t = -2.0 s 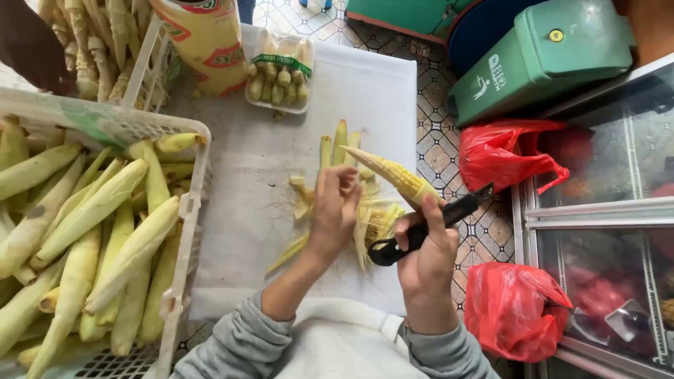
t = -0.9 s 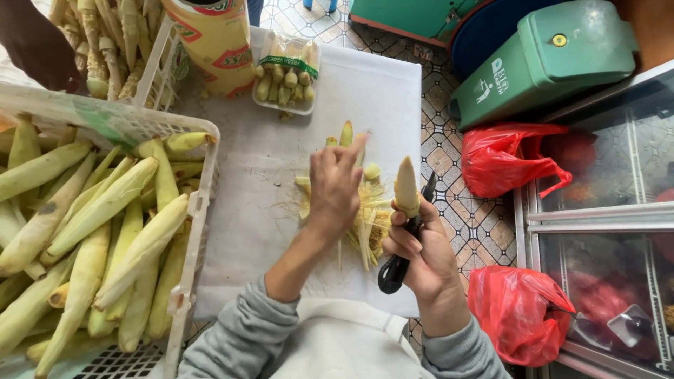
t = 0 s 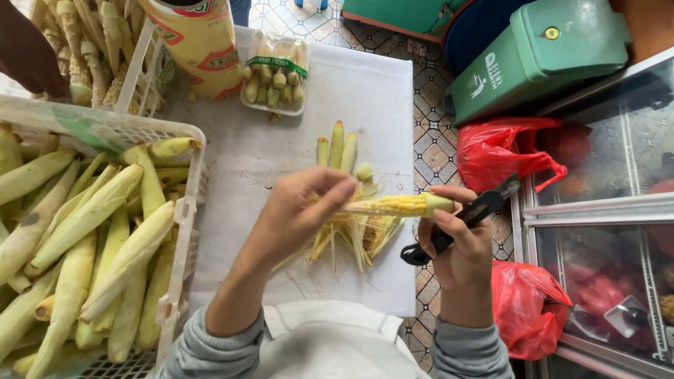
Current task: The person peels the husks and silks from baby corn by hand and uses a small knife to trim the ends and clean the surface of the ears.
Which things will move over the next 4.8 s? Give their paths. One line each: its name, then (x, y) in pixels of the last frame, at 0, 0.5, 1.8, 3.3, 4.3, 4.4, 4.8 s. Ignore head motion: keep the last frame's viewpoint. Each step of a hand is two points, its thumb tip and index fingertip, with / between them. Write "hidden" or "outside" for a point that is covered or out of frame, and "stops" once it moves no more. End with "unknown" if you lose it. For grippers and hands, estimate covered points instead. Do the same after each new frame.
black utility knife: (463, 219) (453, 207) (401, 183) (420, 205) (437, 251) (430, 249) (369, 254)
peeled yellow baby corn: (400, 205) (395, 206) (365, 181) outside hidden hidden hidden
left hand: (355, 190)/(360, 192) (389, 236)/(386, 210) (327, 167)/(332, 165) (63, 22)/(53, 13) outside outside (330, 120)/(314, 111)
right hand: (441, 214)/(439, 190) (427, 201)/(433, 157) (380, 172)/(376, 152) (417, 185)/(401, 184) (435, 231)/(420, 230) (426, 230)/(411, 233) (349, 249)/(345, 260)

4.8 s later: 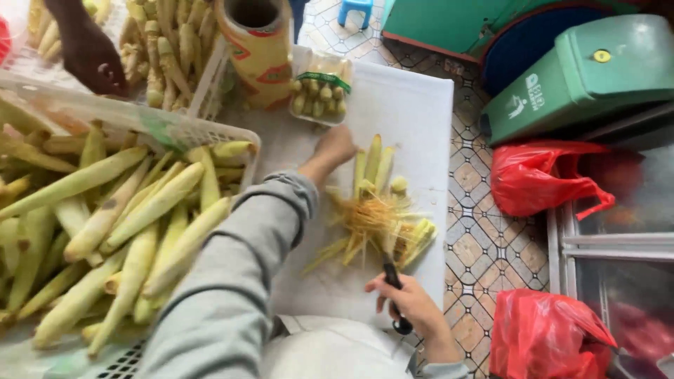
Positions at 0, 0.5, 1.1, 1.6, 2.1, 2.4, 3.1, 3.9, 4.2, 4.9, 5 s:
black utility knife: (394, 290) (366, 295) (394, 257) (435, 195) (456, 195) (456, 196) (450, 194) (441, 195) (435, 203) (331, 266) (354, 242)
baby corn in green husk: (359, 172) (353, 141) (322, 158) (401, 185) (433, 187) (431, 191) (425, 186) (405, 193) (391, 214) (288, 232) (274, 221)
left hand: (363, 150)/(348, 140) (339, 116)/(335, 113) (317, 142)/(320, 132) (420, 161)/(422, 169) (423, 188)/(425, 191) (424, 195)/(425, 195) (409, 193)/(409, 198) (408, 190)/(405, 190) (398, 211)/(399, 208) (291, 214)/(303, 210) (279, 218)/(288, 222)
right hand: (374, 283)/(369, 293) (347, 295)/(344, 303) (377, 246)/(365, 254) (407, 186)/(406, 168) (429, 192)/(428, 175) (426, 192)/(426, 178) (424, 186)/(425, 172) (414, 190)/(418, 176) (407, 195)/(407, 182) (327, 238)/(301, 255) (357, 222)/(332, 234)

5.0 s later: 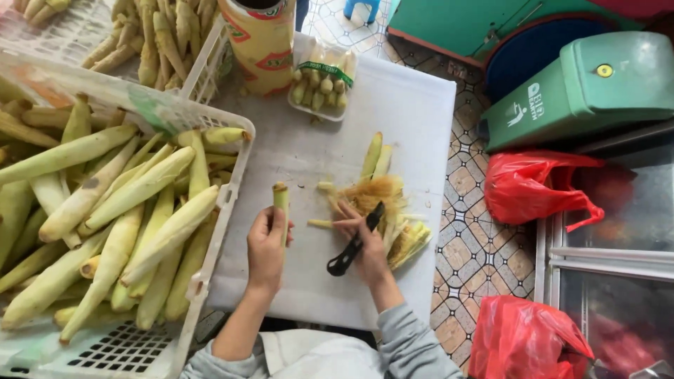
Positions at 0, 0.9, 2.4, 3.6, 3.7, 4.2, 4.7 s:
black utility knife: (356, 241) (396, 254) (427, 265) (422, 170) stops
baby corn in green husk: (280, 216) (309, 239) (355, 192) (371, 158) (371, 161) (374, 166) (376, 165)
pile of corn husks and silk: (381, 213) (420, 187) stops
left hand: (282, 211)/(290, 216) (326, 235)/(328, 229) (351, 182)/(358, 158) (378, 143)/(391, 136) (378, 144)/(391, 138) (381, 149)/(392, 145) (381, 152)/(392, 148)
right hand: (360, 221)/(333, 231) (397, 270)/(391, 252) (411, 263)/(411, 249) (402, 163)/(412, 131) (399, 161)/(404, 132) (405, 163)/(407, 134) (405, 163)/(407, 137)

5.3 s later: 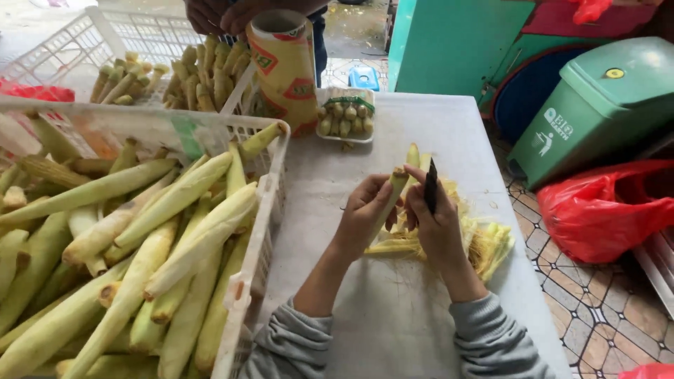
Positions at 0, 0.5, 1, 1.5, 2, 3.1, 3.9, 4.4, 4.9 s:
right hand: (413, 192)/(408, 169) (418, 189)/(410, 172) (421, 188)/(409, 180) (417, 188)/(406, 183) (417, 189)/(405, 187) (410, 196)/(407, 180) stops

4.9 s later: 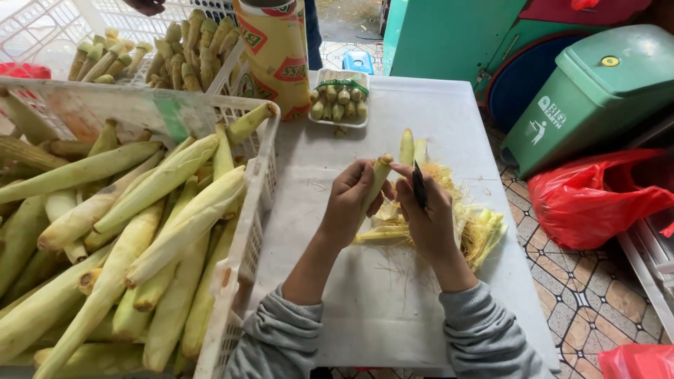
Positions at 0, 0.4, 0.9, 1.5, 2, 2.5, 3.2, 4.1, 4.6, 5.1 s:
black utility knife: (418, 187) (426, 192) (475, 190) (476, 189) (472, 189) (408, 170) (403, 170) (402, 172) (431, 173) (431, 185)
baby corn in green husk: (374, 186) (375, 189) (371, 184) (369, 182) (368, 182) (365, 182) (365, 172) (362, 172) (363, 171) (390, 199)
left hand: (370, 163)/(388, 169) (372, 164)/(393, 168) (368, 164)/(384, 168) (365, 162)/(380, 166) (365, 163)/(380, 165) (364, 163)/(377, 160) (371, 162)/(376, 159) (374, 167)/(364, 152) (370, 166)/(364, 150) (388, 178)/(386, 170)
right hand: (402, 184)/(396, 167) (408, 183)/(403, 166) (465, 178)/(458, 167) (483, 174)/(474, 164) (480, 174)/(469, 166) (406, 172)/(402, 169) (406, 171)/(399, 157) (406, 173)/(400, 159) (421, 169)/(416, 165) (404, 185)/(408, 167)

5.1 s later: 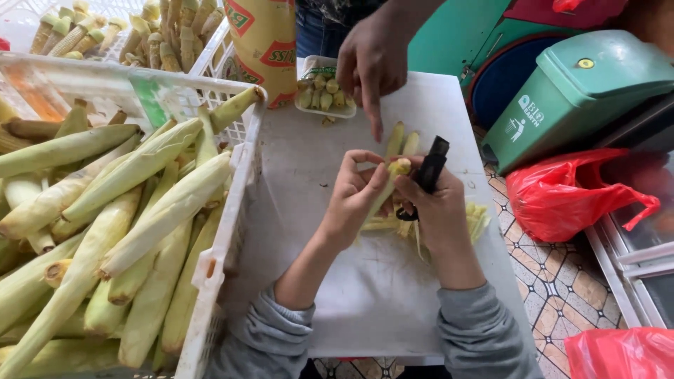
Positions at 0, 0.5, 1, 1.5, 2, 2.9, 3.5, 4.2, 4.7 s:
black utility knife: (424, 177) (451, 169) (451, 171) (446, 173) (450, 222) (417, 261) stops
baby corn in green husk: (383, 189) (405, 175) (408, 176) (411, 178) (387, 233) (368, 266) (368, 266) (371, 268) (373, 269)
left hand: (383, 168)/(380, 160) (404, 191)/(396, 174) (405, 192)/(398, 175) (411, 194)/(406, 178) (386, 231)/(392, 203) (378, 284)/(366, 240) (375, 284)/(367, 242) (380, 286)/(370, 247) (383, 289)/(371, 249)
right hand: (398, 176)/(402, 158) (431, 158)/(431, 148) (438, 157)/(436, 148) (432, 159)/(426, 156) (449, 232)/(443, 220) (447, 268)/(427, 249) (448, 267)/(430, 250) stops

